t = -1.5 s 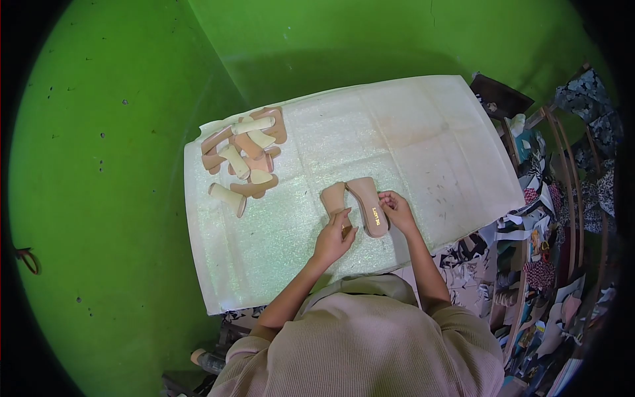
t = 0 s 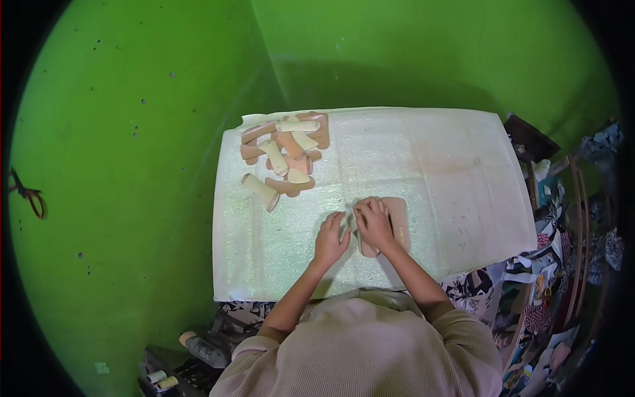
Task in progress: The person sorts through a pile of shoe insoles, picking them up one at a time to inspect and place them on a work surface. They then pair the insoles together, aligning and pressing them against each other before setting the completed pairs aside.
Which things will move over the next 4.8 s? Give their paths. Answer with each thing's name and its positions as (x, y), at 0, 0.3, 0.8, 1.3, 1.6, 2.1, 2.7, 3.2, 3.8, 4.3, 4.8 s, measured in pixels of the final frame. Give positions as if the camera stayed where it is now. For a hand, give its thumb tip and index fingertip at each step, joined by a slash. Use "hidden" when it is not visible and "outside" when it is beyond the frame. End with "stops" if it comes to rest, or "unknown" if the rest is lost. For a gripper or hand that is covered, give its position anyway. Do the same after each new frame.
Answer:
tan insole with gold logo: (290, 186) (290, 186) (289, 186) (301, 197) (311, 209) (323, 221) (359, 223) (368, 225) stops
cream insole: (261, 191) (261, 191) (261, 191) (269, 193) (282, 201) (290, 207) stops
left hand: (349, 230)/(344, 214) (310, 205)/(306, 199) (290, 198)/(291, 194) (297, 205)/(299, 200) (310, 219)/(308, 212) (315, 229)/(308, 221) (353, 238)/(349, 222) (362, 245)/(362, 229) (361, 251)/(365, 236) (361, 253)/(365, 239) (361, 256)/(366, 243)
right hand: (360, 217)/(357, 207) (330, 218)/(323, 207) (319, 206)/(312, 192) (319, 234)/(312, 224) (329, 230)/(329, 221) (339, 237)/(335, 229) (370, 246)/(369, 235) (378, 246)/(377, 234) stops

